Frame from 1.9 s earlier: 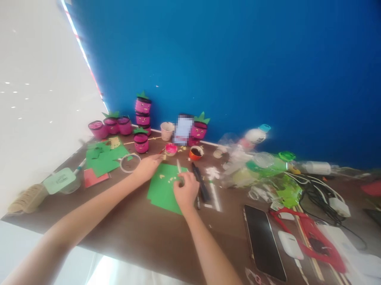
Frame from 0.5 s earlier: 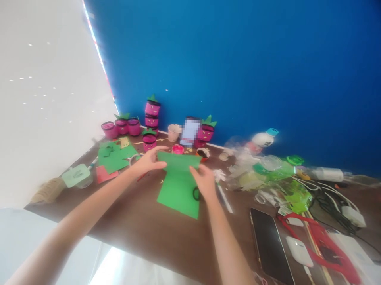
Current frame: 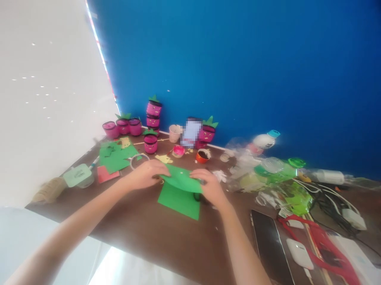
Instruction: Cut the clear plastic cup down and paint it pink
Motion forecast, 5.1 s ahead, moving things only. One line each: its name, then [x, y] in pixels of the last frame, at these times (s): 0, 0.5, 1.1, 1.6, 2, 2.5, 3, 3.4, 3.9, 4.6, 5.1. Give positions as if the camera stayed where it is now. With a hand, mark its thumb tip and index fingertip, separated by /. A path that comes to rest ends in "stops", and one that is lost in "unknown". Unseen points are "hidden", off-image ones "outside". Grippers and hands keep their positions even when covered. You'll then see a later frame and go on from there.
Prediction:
green paper sheet: [180, 179] [178, 188] stops
wooden stick: [139, 143] [139, 143] [139, 143] [139, 143] [139, 143] [152, 140] [134, 137] [143, 171] [145, 161] [150, 151] [146, 148]
pink pot with green leaves: [151, 144] [151, 144] [151, 144] [151, 144] [151, 144] [151, 144] [151, 144] [151, 144] [150, 140] [147, 137] [143, 135]
left hand: [160, 176]/[170, 178] [152, 202]/[167, 194] [152, 142]/[151, 140] [152, 154]/[143, 140] [146, 157]/[145, 153] [139, 143]/[138, 142] [109, 157]/[114, 155] [121, 197]/[127, 197] [126, 185]/[134, 185] [138, 168]/[142, 167] [136, 165]/[140, 165]
right hand: [199, 181]/[190, 180] [200, 191]/[187, 189] stops

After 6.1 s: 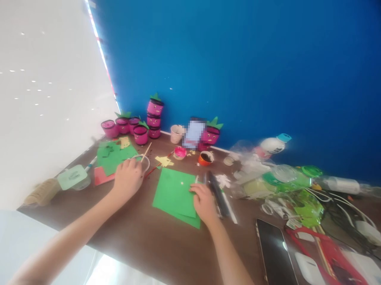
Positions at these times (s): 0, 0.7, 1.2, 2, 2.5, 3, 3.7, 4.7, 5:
wooden stick: [144, 155] [157, 156] [157, 156] [157, 156] [157, 156] [157, 156] [156, 154] [148, 149] [148, 149]
yellow paper scrap: [164, 161] [167, 159] [168, 158] [128, 145] stops
left hand: [140, 171]/[140, 164] [163, 157]/[169, 154] [167, 159]/[169, 159] [151, 166]/[151, 166] [133, 151]/[136, 149] [151, 161]/[148, 158] [147, 173]/[142, 170] [229, 195]/[229, 169] [262, 201]/[252, 165]

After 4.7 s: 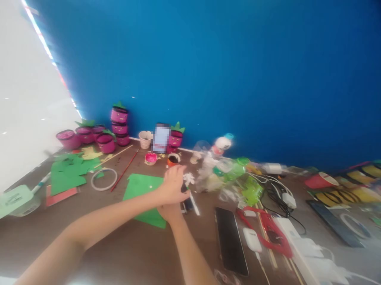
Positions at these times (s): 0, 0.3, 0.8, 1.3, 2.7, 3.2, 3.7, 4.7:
clear plastic cup: hidden hidden hidden hidden hidden hidden [242, 209] [138, 174]
green plastic bottle: [229, 174] [229, 174] [228, 175] [242, 185] [242, 185] [242, 185] [245, 187] [231, 189]
left hand: [188, 189]/[187, 167] [214, 190]/[206, 161] [213, 189]/[210, 163] [246, 153]/[238, 146] [257, 173]/[254, 155] [245, 196]/[252, 200] [223, 203]/[246, 199] [129, 169]/[133, 165]
right hand: [159, 196]/[156, 187] [161, 197]/[160, 198] stops

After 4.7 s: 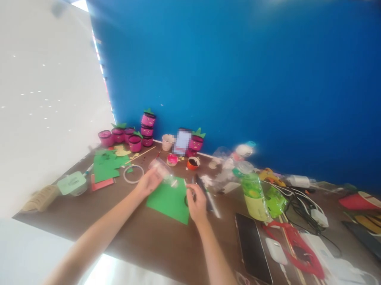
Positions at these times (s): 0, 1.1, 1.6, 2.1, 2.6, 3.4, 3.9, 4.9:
clear plastic cup: [164, 173] [167, 169] [164, 163] [167, 166] [171, 174] [172, 174] [174, 177] [173, 172]
black utility knife: [204, 193] [198, 184] [198, 183] [182, 185] [180, 186] [175, 188] [176, 186] [174, 174]
left hand: [156, 168]/[159, 164] [166, 172]/[164, 164] [164, 171]/[159, 163] [164, 174]/[159, 170] [165, 180]/[163, 176] [166, 181]/[164, 178] stops
right hand: [190, 190]/[186, 187] [200, 194]/[203, 186] [199, 187]/[196, 188] [185, 196]/[185, 183] [185, 196]/[184, 183] [182, 197]/[180, 186] [185, 193]/[182, 183] [182, 178]/[179, 173]

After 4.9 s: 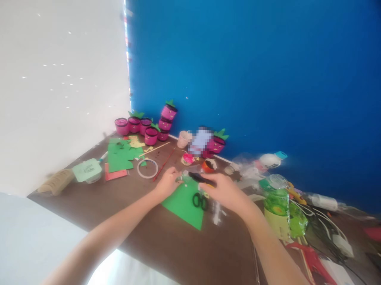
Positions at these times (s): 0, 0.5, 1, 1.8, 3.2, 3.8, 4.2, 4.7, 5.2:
black-handled scissors: [200, 198] [200, 198] [200, 198] [215, 188] [199, 199] [201, 197] [199, 191] [196, 189] [197, 195]
clear plastic cup: [190, 173] [184, 164] [186, 163] [188, 165] [190, 172] [190, 172] [190, 174] [191, 176] [194, 175]
black utility knife: [202, 180] [243, 184] [233, 214] [242, 223] stops
small cup of pink paint: [188, 159] [181, 150] stops
left hand: [182, 181]/[182, 177] [177, 173]/[178, 169] [179, 171]/[176, 165] [178, 172]/[176, 167] [182, 179]/[179, 170] [182, 180]/[180, 172] [183, 181]/[182, 174] [183, 184]/[184, 178] [183, 185]/[186, 180]
right hand: [205, 184]/[200, 176] [242, 190]/[238, 177] [235, 224]/[230, 205] [211, 192]/[211, 193] [198, 199]/[195, 212] [200, 196]/[202, 209] [196, 189]/[199, 203] [191, 187]/[193, 204] [187, 196]/[196, 205]

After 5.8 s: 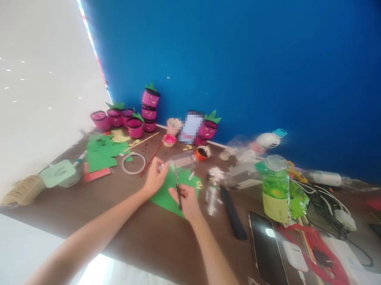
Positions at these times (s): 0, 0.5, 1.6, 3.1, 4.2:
right hand: [168, 190]/[180, 197] [171, 192]/[175, 201] [172, 190]/[179, 199] [173, 190]/[183, 199] [174, 192]/[184, 205]

